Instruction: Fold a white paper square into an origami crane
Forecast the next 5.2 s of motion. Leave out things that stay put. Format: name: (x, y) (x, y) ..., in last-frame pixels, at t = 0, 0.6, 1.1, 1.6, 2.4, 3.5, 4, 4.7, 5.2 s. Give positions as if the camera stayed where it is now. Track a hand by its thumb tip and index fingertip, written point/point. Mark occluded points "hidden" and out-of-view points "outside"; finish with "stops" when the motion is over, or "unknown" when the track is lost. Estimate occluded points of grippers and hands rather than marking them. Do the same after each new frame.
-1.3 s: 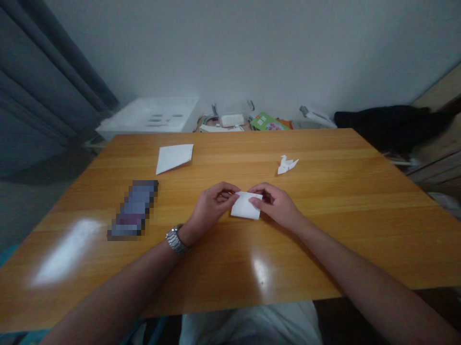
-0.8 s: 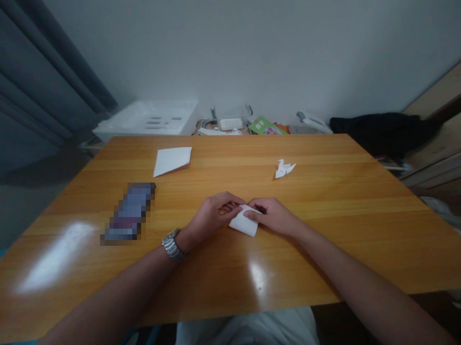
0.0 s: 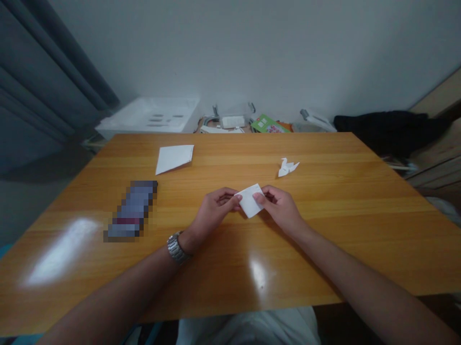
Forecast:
white paper sheet with a perforated edge: (251, 200) (251, 199) (251, 198) (251, 198) (247, 205) (240, 211) (243, 207) (247, 200) (250, 197)
right hand: (254, 195)/(255, 199) (256, 193)/(256, 198) (256, 192)/(256, 197) (256, 192)/(256, 196) (254, 194)/(254, 199) (249, 202)/(246, 206) (251, 200)/(248, 203) (257, 193)/(253, 197) (260, 190)/(256, 194)

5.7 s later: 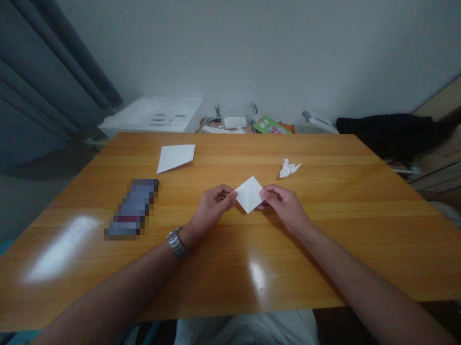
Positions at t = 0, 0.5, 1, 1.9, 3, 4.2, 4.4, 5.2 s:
white paper sheet with a perforated edge: (249, 195) (248, 196) (247, 196) (250, 210) (244, 217) (249, 210) (247, 210) (242, 207)
left hand: (239, 193)/(235, 199) (238, 193)/(236, 197) (238, 193)/(235, 197) (243, 202)/(242, 202) (245, 205)/(243, 207) (242, 201)/(238, 205) (241, 199)/(238, 204) (238, 195)/(237, 200)
right hand: (260, 192)/(258, 196) (257, 193)/(256, 198) (256, 195)/(255, 199) (254, 198)/(254, 202) (250, 205)/(250, 209) (254, 200)/(253, 204) (254, 200)/(251, 205) (249, 207)/(251, 216)

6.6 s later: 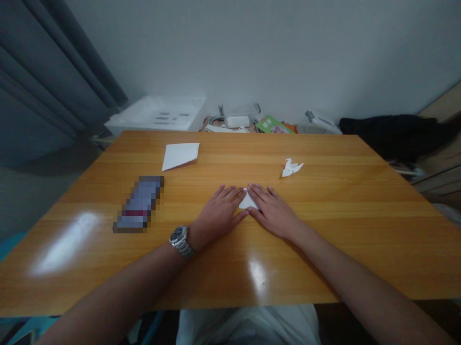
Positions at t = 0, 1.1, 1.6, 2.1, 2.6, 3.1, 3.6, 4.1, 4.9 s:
left hand: (248, 212)/(248, 193) (233, 228)/(246, 212) (238, 224)/(248, 210) (245, 212)/(247, 193) (240, 208)/(244, 193) (241, 208)/(246, 192) (244, 212)/(248, 184) (245, 209)/(250, 181) (234, 198)/(246, 183)
right hand: (249, 208)/(246, 189) (254, 208)/(252, 188) (254, 206)/(251, 188) (254, 206)/(250, 188) (262, 200)/(258, 188) (264, 196)/(259, 192) (259, 202)/(255, 186) (259, 207)/(254, 179) (258, 204)/(255, 190)

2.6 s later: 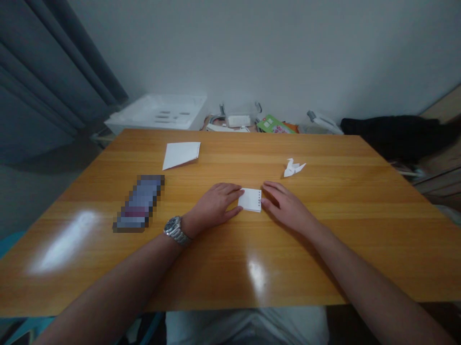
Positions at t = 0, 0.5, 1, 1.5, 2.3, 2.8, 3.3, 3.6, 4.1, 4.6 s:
white paper sheet with a perforated edge: (250, 199) (250, 200) (249, 198) (249, 197) (247, 195) (242, 195) (244, 195) (244, 193) (244, 192) (247, 194)
left hand: (241, 208)/(245, 193) (242, 208)/(247, 191) (245, 212)/(250, 184) (246, 209)/(251, 181) (235, 198)/(248, 183) (231, 194)/(231, 188) (237, 204)/(246, 199) stops
right hand: (263, 200)/(260, 188) (266, 196)/(260, 191) (261, 202)/(256, 186) (260, 207)/(256, 179) (260, 204)/(256, 190) (260, 204)/(253, 195) (259, 205)/(253, 198) (259, 204)/(253, 200) (256, 208)/(249, 199) (259, 206)/(251, 197)

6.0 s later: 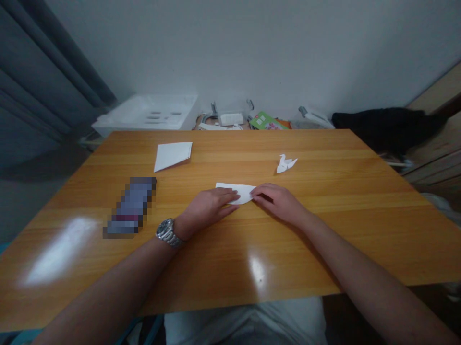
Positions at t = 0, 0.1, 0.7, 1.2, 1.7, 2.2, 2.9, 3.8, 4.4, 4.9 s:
left hand: (237, 207)/(239, 198) (239, 212)/(242, 203) (243, 218)/(252, 205) (241, 218)/(249, 207) (242, 218)/(248, 208) (241, 217)/(248, 209) (243, 224)/(250, 210) (237, 221)/(251, 212) (240, 224)/(251, 209) (240, 217)/(248, 203)
right hand: (256, 198)/(251, 198) (257, 195)/(253, 196) (254, 192)/(252, 191) (251, 191)/(253, 190) (250, 190)/(252, 189) (250, 191)/(253, 190) (250, 191)/(253, 189) (250, 191)/(253, 190) (250, 191)/(253, 190) (255, 188)/(253, 179)

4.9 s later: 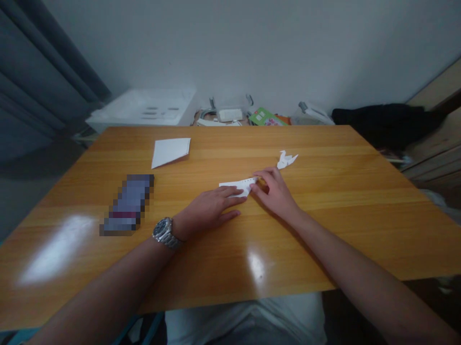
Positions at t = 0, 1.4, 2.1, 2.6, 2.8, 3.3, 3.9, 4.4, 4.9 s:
right hand: (254, 185)/(252, 176) (259, 196)/(251, 187) (269, 180)/(263, 171) (256, 212)/(245, 194) (256, 211)/(245, 194) (262, 189)/(258, 176) (257, 204)/(250, 186) (256, 211)/(248, 189) (256, 215)/(245, 192)

